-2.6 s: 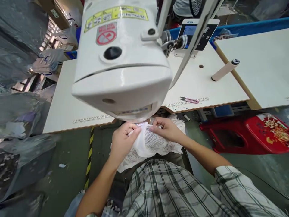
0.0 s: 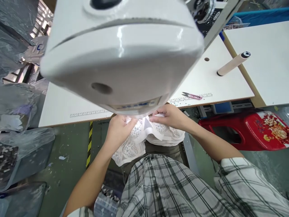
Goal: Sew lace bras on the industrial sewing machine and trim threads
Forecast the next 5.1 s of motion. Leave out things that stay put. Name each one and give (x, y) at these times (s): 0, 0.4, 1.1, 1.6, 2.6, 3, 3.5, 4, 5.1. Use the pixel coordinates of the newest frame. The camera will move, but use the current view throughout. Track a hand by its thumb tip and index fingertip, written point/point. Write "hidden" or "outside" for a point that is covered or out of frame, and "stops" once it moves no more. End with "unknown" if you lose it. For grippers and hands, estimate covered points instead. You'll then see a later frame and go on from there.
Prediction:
white lace bra: (147, 128) (147, 124) (148, 125) (154, 122) (145, 130) (144, 128) (145, 130) (145, 129) (176, 122)
white lace bra: (129, 151) (129, 151) (129, 151) (129, 151) (129, 151) (129, 151) (129, 151) (129, 151) (119, 164)
left hand: (136, 118)/(122, 126) (132, 118)/(128, 123) unknown
right hand: (148, 119)/(153, 122) (147, 116)/(151, 116) (160, 127)/(149, 123) (163, 116)/(159, 113) (143, 119)/(160, 121) (144, 117)/(156, 121) (155, 120)/(166, 126) (161, 124)/(171, 128) (126, 170)/(133, 161)

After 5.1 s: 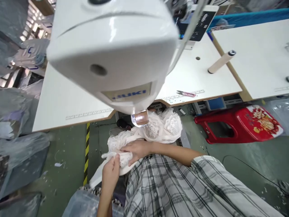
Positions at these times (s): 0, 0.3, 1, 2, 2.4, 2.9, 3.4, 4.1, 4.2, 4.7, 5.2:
white lace bra: (118, 163) (135, 162) (156, 142) (145, 125) (147, 126) (156, 126) (147, 134) (145, 123) (146, 123) (142, 124) (148, 118)
left hand: (118, 155)/(117, 168) (129, 145)/(129, 148) (153, 126)/(147, 139) (130, 117)/(124, 125) (129, 116)/(123, 123) (150, 136)/(150, 127) (142, 126)/(137, 131) (131, 115)/(119, 123) (131, 116)/(119, 123) unknown
right hand: (126, 168)/(132, 159) (137, 172)/(148, 169) (152, 132)/(156, 133) (158, 138)/(142, 125) (159, 132)/(164, 136) (169, 134)/(179, 139) (152, 128)/(154, 128) (144, 114)/(145, 110) (145, 114)/(145, 109) (155, 123)/(146, 119) (163, 113)/(160, 111)

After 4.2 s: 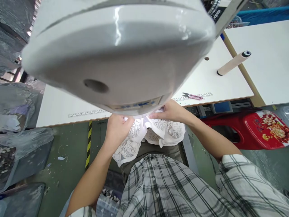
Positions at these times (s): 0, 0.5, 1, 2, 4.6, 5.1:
white lace bra: (148, 127) (144, 127) (150, 121) (146, 129) (181, 128) (181, 128)
right hand: (148, 117)/(148, 111) (158, 127)/(149, 121) (166, 116)/(164, 114) (143, 117)/(159, 122) unknown

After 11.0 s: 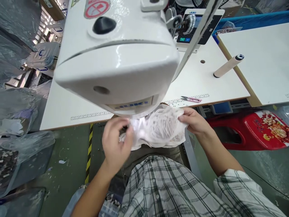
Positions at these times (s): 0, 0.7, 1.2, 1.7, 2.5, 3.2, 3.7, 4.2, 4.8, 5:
white lace bra: (156, 127) (143, 130) (140, 130) (142, 129) (167, 133) (169, 127) stops
white lace bra: (133, 145) (133, 145) (133, 145) (133, 145) (133, 145) (125, 153) (158, 150) (170, 157) (147, 134) (146, 132)
left hand: (133, 128)/(132, 125) (133, 118)/(132, 122) (128, 122)/(125, 120) (149, 142)/(134, 130) (146, 145)/(144, 135) (125, 159)/(121, 171) unknown
right hand: (174, 121)/(172, 120) (142, 119)/(157, 121) (149, 119)/(158, 122) (156, 121)/(165, 126) (194, 123)/(198, 126) (130, 166)/(129, 158) (163, 163)/(175, 161) (152, 148)/(153, 141) (145, 118)/(153, 123) (143, 117)/(152, 121)

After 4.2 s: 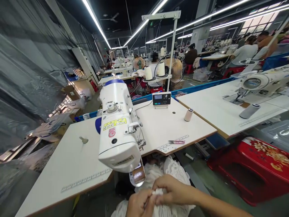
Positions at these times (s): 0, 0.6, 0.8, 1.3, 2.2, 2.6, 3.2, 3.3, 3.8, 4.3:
white lace bra: (160, 205) (140, 184) (139, 183) (139, 184) (149, 181) outside (138, 181) (137, 180) (138, 178) (139, 177)
left hand: (150, 189)/(155, 197) (132, 173)/(130, 182) (132, 172)/(129, 182) (128, 173)/(121, 183) (147, 196)/(143, 181) outside (132, 174)/(125, 188) (131, 173)/(123, 187) (130, 173)/(120, 185) (125, 174)/(116, 186)
right hand: (150, 206)/(152, 198) (139, 169)/(147, 173) (137, 168)/(147, 171) (154, 202)/(148, 194) (165, 195)/(170, 205) outside (142, 174)/(150, 174) (141, 172)/(148, 173) (141, 168)/(143, 166) (154, 173)/(148, 173)

